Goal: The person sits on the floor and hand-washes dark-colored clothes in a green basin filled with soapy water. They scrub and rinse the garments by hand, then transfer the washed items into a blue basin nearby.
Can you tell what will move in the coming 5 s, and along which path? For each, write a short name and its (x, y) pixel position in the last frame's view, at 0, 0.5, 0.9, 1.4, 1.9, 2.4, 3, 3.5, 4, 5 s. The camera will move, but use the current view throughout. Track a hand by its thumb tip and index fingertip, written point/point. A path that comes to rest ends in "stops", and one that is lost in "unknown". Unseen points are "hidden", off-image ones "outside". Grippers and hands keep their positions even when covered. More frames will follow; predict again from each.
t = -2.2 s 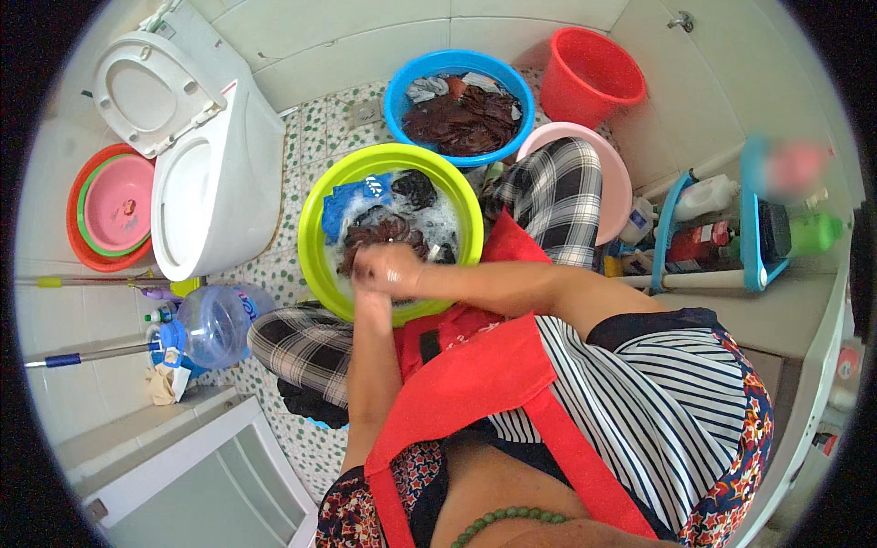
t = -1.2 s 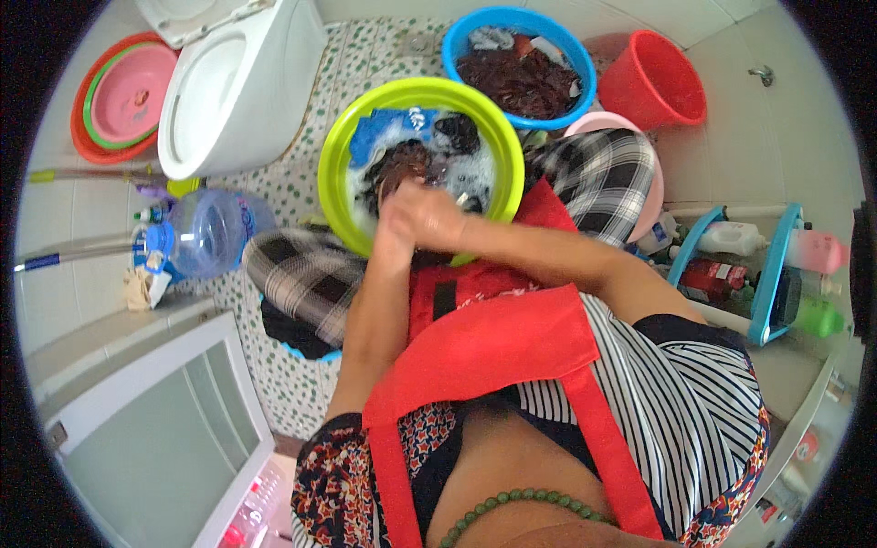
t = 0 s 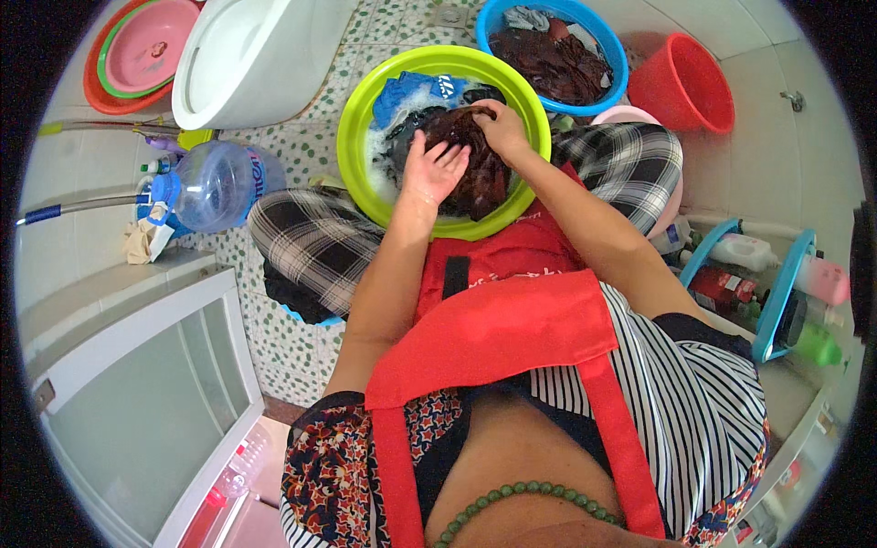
dark brown garment: (469, 153) (442, 178) (451, 158) (462, 201) (463, 203) (428, 137) (425, 121) (454, 114) (456, 131) (463, 139)
left hand: (415, 129)/(450, 139) (429, 133)/(444, 129) (431, 150)/(404, 139) (437, 195)/(433, 180) (441, 188)/(431, 178) (456, 175)/(413, 123) (379, 118)/(390, 96) (424, 129)/(427, 109) (407, 105)/(431, 94) (429, 112)/(426, 104)
right hand: (468, 121)/(465, 112) (433, 143)/(436, 136) (460, 141)/(459, 114) (456, 170)/(446, 147) (464, 167)/(455, 149) (429, 148)/(419, 119) (463, 108)/(465, 88) (481, 84)/(467, 76) (461, 108)/(452, 92) (473, 95)/(447, 105)

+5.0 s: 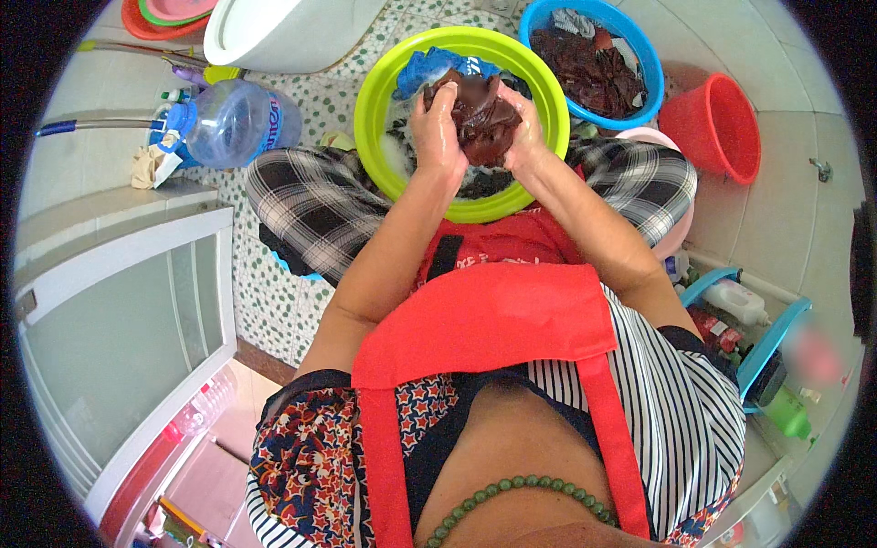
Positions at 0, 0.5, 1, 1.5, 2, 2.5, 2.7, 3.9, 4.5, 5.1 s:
dark brown garment: (478, 119) (510, 115) (598, 49) (588, 67) stops
blue garment with white print: (432, 68) (432, 68) (432, 68) (432, 68) (469, 71) (420, 116) (407, 136) (445, 143) (437, 150) (437, 150)
black garment with white label: (508, 95) (508, 95) (508, 95) (508, 95) (508, 95) (441, 124) (452, 124) (449, 52) (456, 105) (475, 124)
left hand: (451, 86)/(450, 79) (472, 90)/(497, 88) (587, 38)/(584, 27) (584, 22)/(580, 16) (441, 107)/(437, 75) (421, 121)/(415, 116) (414, 129)/(408, 125) (453, 171)/(456, 149) (467, 124)/(460, 100) (459, 97)/(450, 101)
right hand: (499, 79)/(471, 84) (545, 92)/(519, 88) (641, 44)/(619, 40) (638, 26)/(622, 22) (560, 23)/(548, 22) (479, 130)/(491, 106) (471, 91)/(479, 87) unknown

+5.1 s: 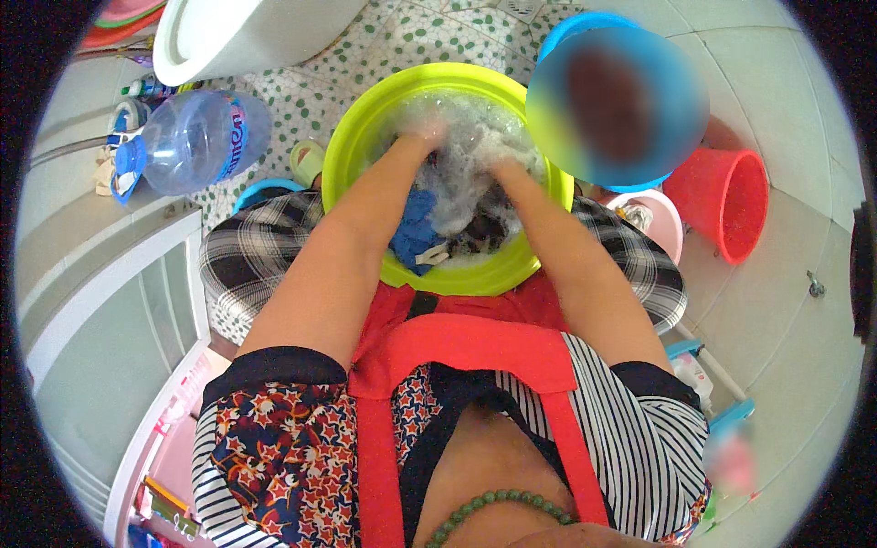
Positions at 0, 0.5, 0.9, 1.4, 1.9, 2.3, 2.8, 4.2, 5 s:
black garment with white label: (463, 153) (454, 162) (451, 185) (444, 154) (453, 146) (445, 181) (443, 146) (456, 151) (461, 153)
left hand: (449, 120)/(438, 118) (450, 145)/(434, 126) (444, 164)/(439, 157) (436, 91)/(439, 98) (439, 176)/(435, 157) (438, 150)/(429, 143) (443, 133)/(426, 121) (380, 104)/(383, 112) (456, 174)/(450, 135)
right hand: (464, 160)/(467, 135) (463, 152)/(478, 128) (450, 171)/(457, 157) (450, 113)/(464, 109) (449, 181)/(451, 156) (453, 149)/(461, 138) (447, 141)/(460, 126) (568, 102)/(548, 91) (487, 152)/(475, 127)

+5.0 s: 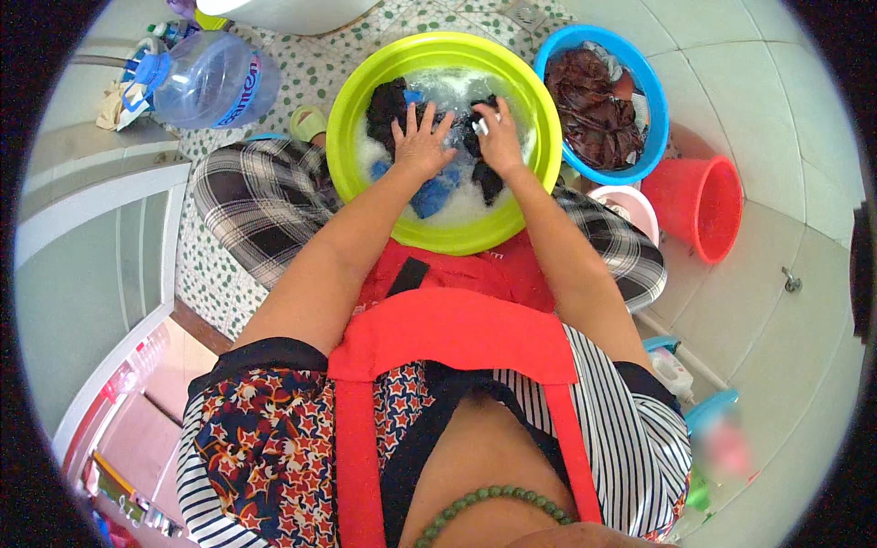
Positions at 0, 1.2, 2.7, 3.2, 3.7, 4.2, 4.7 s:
black garment with white label: (459, 130) (425, 122) (414, 121) (425, 116) (408, 119) (429, 122) (433, 123)
left hand: (451, 151)/(451, 113) (451, 118)/(469, 126) (417, 124)/(437, 125) (445, 131)/(425, 128) (446, 126)/(425, 124) (453, 119)/(471, 126) (460, 126)/(478, 144)
right hand: (483, 134)/(476, 109) (464, 116)/(466, 123) (403, 154)/(417, 139) (464, 137)/(473, 115) (469, 124)/(475, 120) (453, 112)/(459, 113) (474, 138)/(485, 115)

